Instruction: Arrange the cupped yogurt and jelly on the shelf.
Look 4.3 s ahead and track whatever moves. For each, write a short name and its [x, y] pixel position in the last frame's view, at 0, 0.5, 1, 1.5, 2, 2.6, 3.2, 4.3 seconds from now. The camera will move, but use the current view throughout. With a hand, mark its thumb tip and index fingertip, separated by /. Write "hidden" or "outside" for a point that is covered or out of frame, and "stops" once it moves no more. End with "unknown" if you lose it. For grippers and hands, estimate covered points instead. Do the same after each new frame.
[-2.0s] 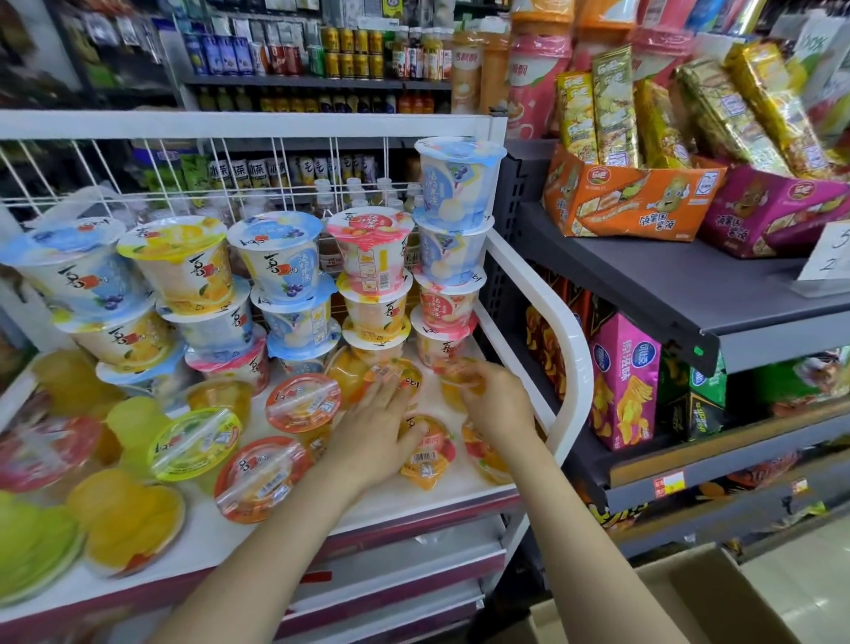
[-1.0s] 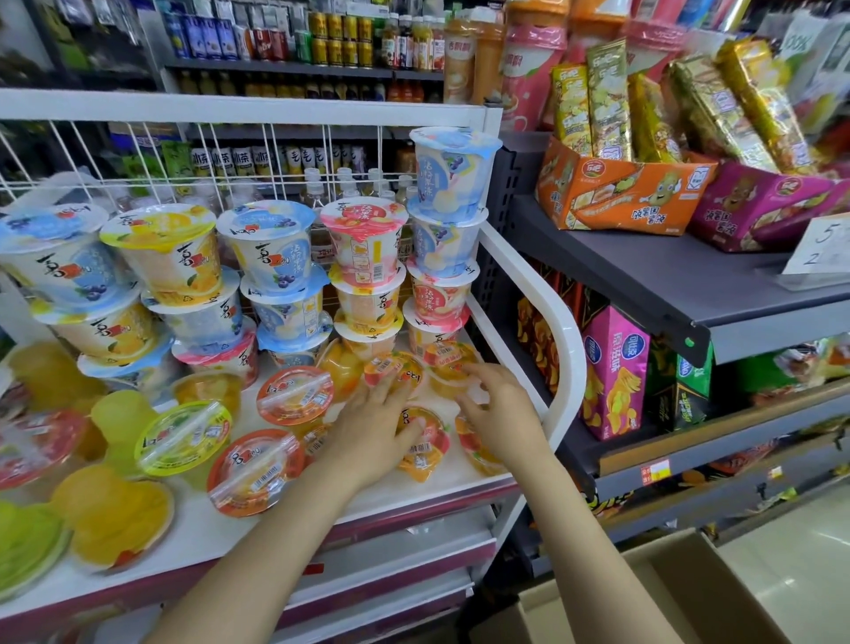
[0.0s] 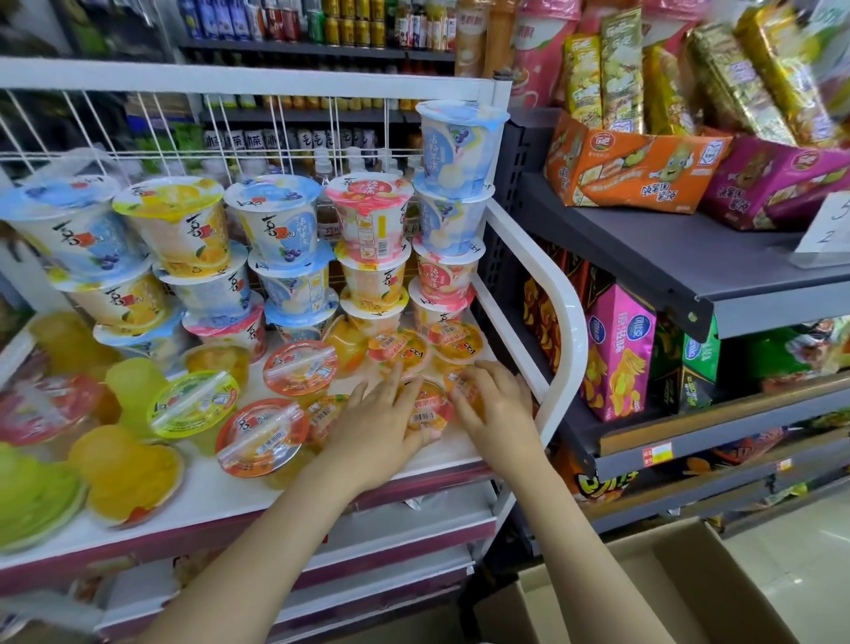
orange fruit jelly cup: [425, 409] [424, 410] [415, 408] [404, 407] stops
orange fruit jelly cup: [325, 420] [325, 420] [325, 420] [325, 420] [327, 424] [343, 347] [399, 319] [454, 328]
left hand: [441, 427]/[422, 371] [403, 395]/[397, 354] [296, 413]/[298, 366] [294, 410]/[298, 366] [294, 411]/[297, 366] [358, 372]/[346, 327] [385, 337]/[381, 291] [395, 370]/[380, 335]
right hand: [455, 391]/[461, 379] [422, 392]/[425, 370] [368, 405]/[372, 383] [313, 462]/[334, 379] [326, 458]/[337, 384] [365, 335]/[376, 290] [392, 342]/[409, 309] [449, 341]/[467, 297]

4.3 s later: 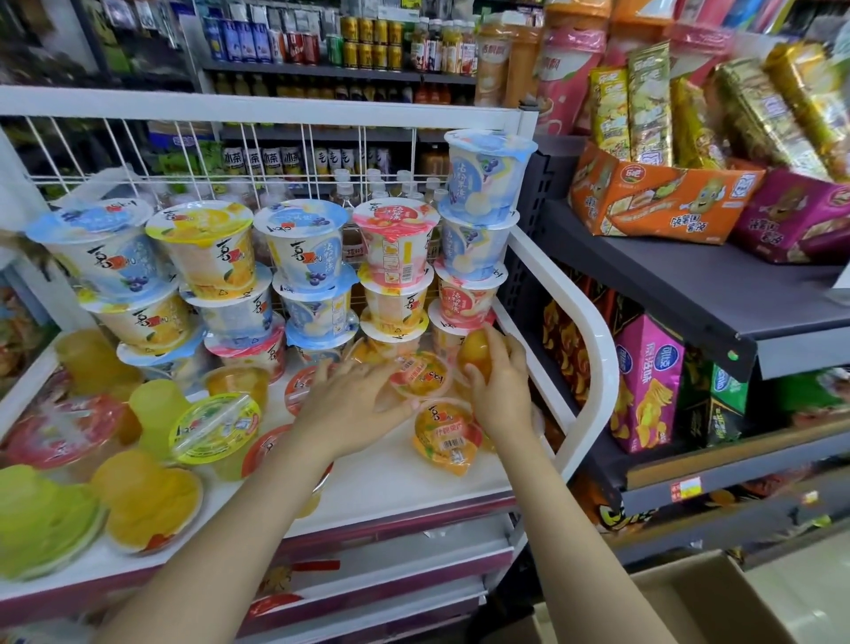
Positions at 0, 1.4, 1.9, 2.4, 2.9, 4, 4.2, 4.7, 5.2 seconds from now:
orange fruit jelly cup: hidden [359, 379] [353, 369] [412, 336] [416, 362] stops
red-lidded orange jelly cup: [303, 390] [303, 390] [303, 390] [303, 390] [303, 390] [298, 385] [317, 374] [341, 373] [347, 372]
red-lidded orange jelly cup: [276, 458] [276, 458] [276, 458] [276, 458] [276, 458] [252, 468] [262, 467] [304, 450] [362, 432]
left hand: [420, 398]/[401, 359] [326, 395]/[291, 367] [323, 393]/[285, 360] [349, 391]/[316, 358] [344, 392]/[317, 361] [293, 508]/[291, 413] [299, 509]/[288, 420] [335, 491]/[316, 411] [392, 467]/[351, 390]
right hand: [470, 366]/[489, 322] [341, 404]/[342, 372] [332, 398]/[346, 349] [392, 353]/[426, 301] [399, 368]/[432, 327] [295, 412]/[303, 360] [303, 397]/[327, 347] [338, 379]/[354, 336] [403, 416]/[400, 402]

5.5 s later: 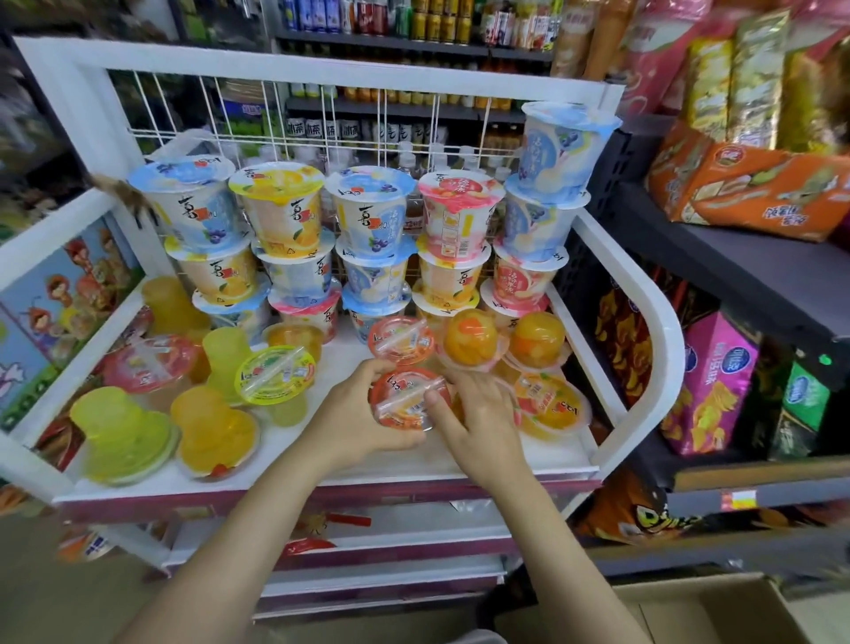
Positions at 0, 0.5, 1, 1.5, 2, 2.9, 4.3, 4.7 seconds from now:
green jelly cup: [276, 374] [277, 373] [279, 374] [330, 345] [327, 337] stops
red-lidded orange jelly cup: [214, 433] [224, 433] [234, 434] [292, 413] [287, 411] [308, 382] [334, 399] [334, 399]
green jelly cup: [226, 361] [226, 361] [226, 361] [226, 361] [226, 361] [226, 361] [233, 373] [212, 430]
left hand: [428, 441]/[398, 367] [286, 374]/[274, 349] [240, 406]/[227, 370] [303, 415]/[285, 373] [303, 405]/[285, 366] [267, 384]/[281, 375] [156, 393]/[158, 342] [137, 388]/[165, 346]
right hand: [429, 390]/[435, 372] [330, 372]/[341, 336] [242, 412]/[279, 343] [303, 376]/[337, 318] [311, 338]/[332, 304] [276, 420]/[301, 346] [208, 365]/[219, 326] [177, 419]/[198, 385]

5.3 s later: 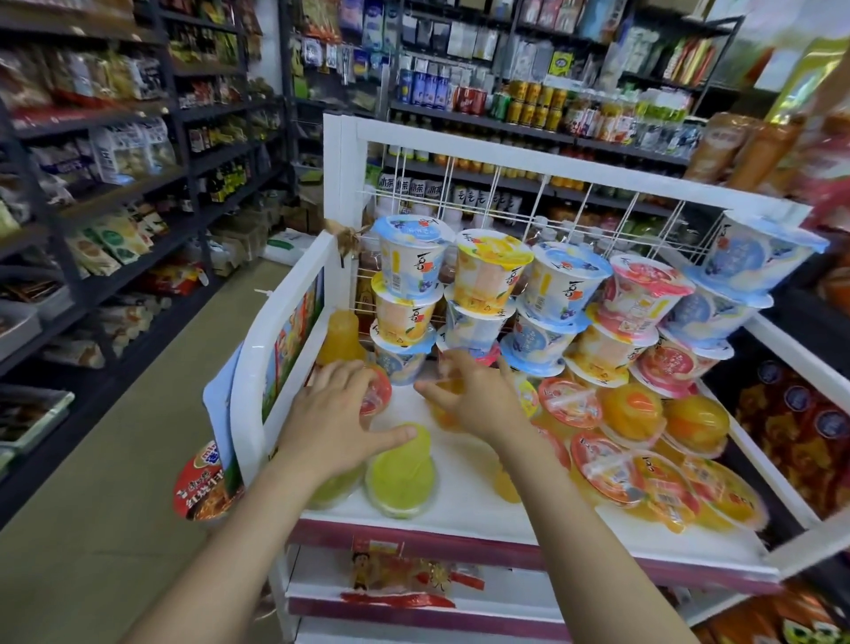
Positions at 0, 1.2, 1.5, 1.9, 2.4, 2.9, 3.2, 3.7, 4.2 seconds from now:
orange fruit jelly cup: [449, 402] [438, 416] [435, 393] [508, 372] [727, 436] [705, 470] [716, 467] [732, 479] [732, 479]
left hand: [416, 427]/[376, 369] [414, 426]/[375, 371] [415, 427]/[376, 372] [495, 371]/[471, 338] [680, 457]/[641, 425] [703, 514]/[650, 456] [703, 520]/[650, 462] [440, 417]/[420, 404] [356, 454]/[354, 412]
right hand: [421, 379]/[444, 357] [421, 419]/[433, 391] [422, 397]/[436, 371] [496, 381]/[517, 330] [713, 448]/[747, 408] [705, 473]/[710, 434] [707, 466]/[721, 428] [519, 426]/[511, 402] [395, 462]/[404, 417]

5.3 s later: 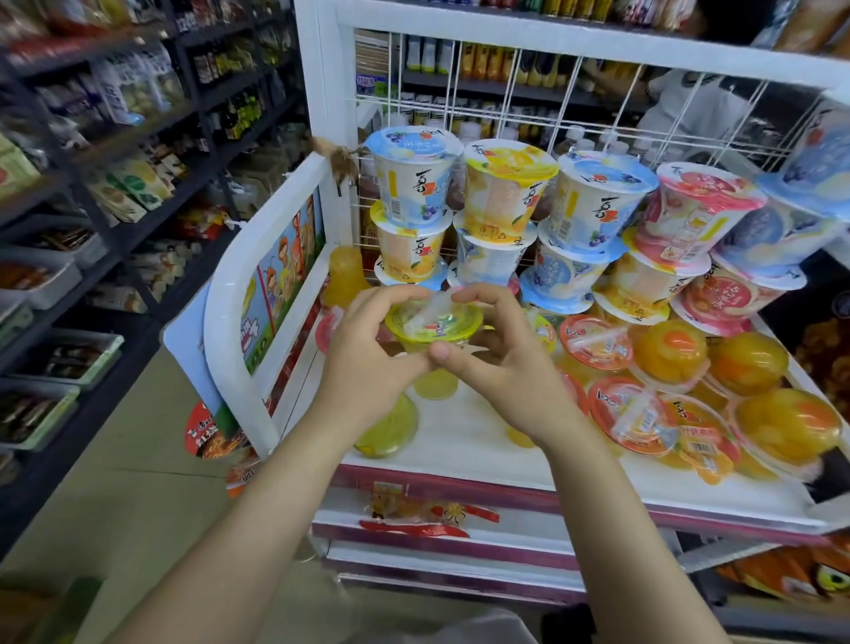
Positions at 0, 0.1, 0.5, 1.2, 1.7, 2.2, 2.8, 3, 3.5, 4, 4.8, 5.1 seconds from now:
green jelly cup: [386, 425] [386, 425] [386, 425] [386, 425] [375, 410] [435, 394] [444, 341] [445, 347] [456, 394] [449, 395] stops
pink jelly cup: [332, 331] [332, 331] [332, 331] [332, 331] [332, 331] [332, 331] [332, 331] [332, 331] [332, 331] [332, 331] [353, 383] [358, 382]
left hand: [447, 345]/[431, 290] [455, 352]/[435, 292] [444, 365]/[437, 297] [395, 355]/[383, 306] [363, 331]/[381, 305] [381, 340]/[381, 306] [438, 333]/[424, 304] [461, 362]/[432, 317] [474, 430]/[453, 374] [430, 387]/[414, 353] [389, 396]/[366, 345] [376, 349]/[358, 368]
right hand: [431, 343]/[451, 298] [430, 340]/[456, 298] [428, 354]/[459, 306] [415, 345]/[451, 294] [358, 420]/[361, 351] [423, 377]/[437, 342] [443, 374]/[479, 342] [459, 387]/[487, 355] [511, 391]/[512, 379] [502, 369]/[510, 349] [413, 398]/[408, 352] [379, 328]/[365, 297]

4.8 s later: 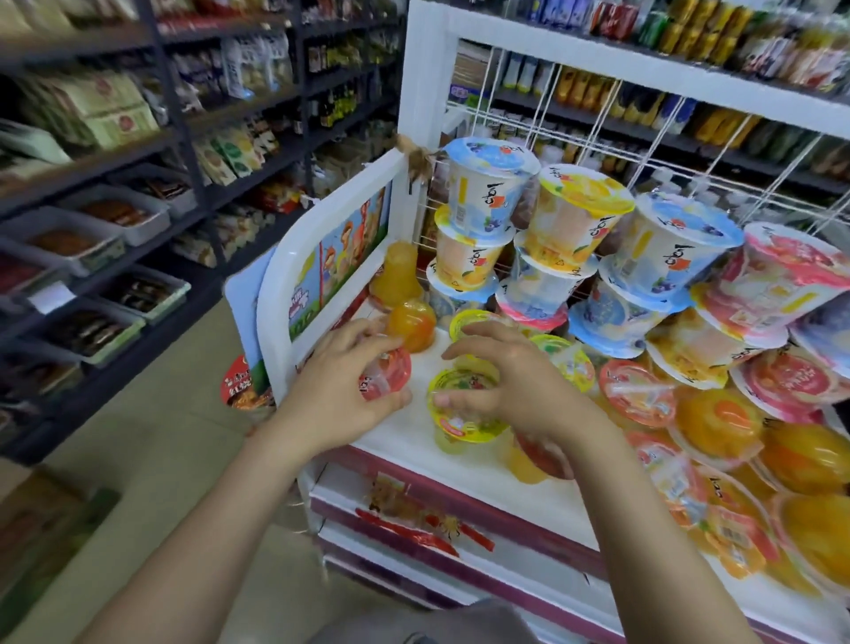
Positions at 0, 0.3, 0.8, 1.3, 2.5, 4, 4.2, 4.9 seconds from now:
pink jelly cup: [381, 373] [386, 373] [377, 379] [369, 385] [363, 373] [363, 373] [363, 373] [392, 353]
orange fruit jelly cup: [412, 325] [414, 324] [406, 328] [402, 343] [623, 388] [721, 491] [751, 502] [751, 502]
left hand: [412, 393]/[401, 339] [410, 345]/[389, 359] [376, 336]/[372, 363] [362, 343]/[368, 363] [629, 375]/[628, 344] [700, 452]/[677, 421] [538, 367]/[529, 355] [396, 354]/[377, 310]
right hand: [434, 401]/[440, 356] [417, 326]/[411, 294] [390, 325]/[397, 306] [403, 362]/[377, 323] [625, 391]/[656, 357] [741, 477]/[761, 430] [608, 406]/[614, 374] [411, 353]/[397, 319]

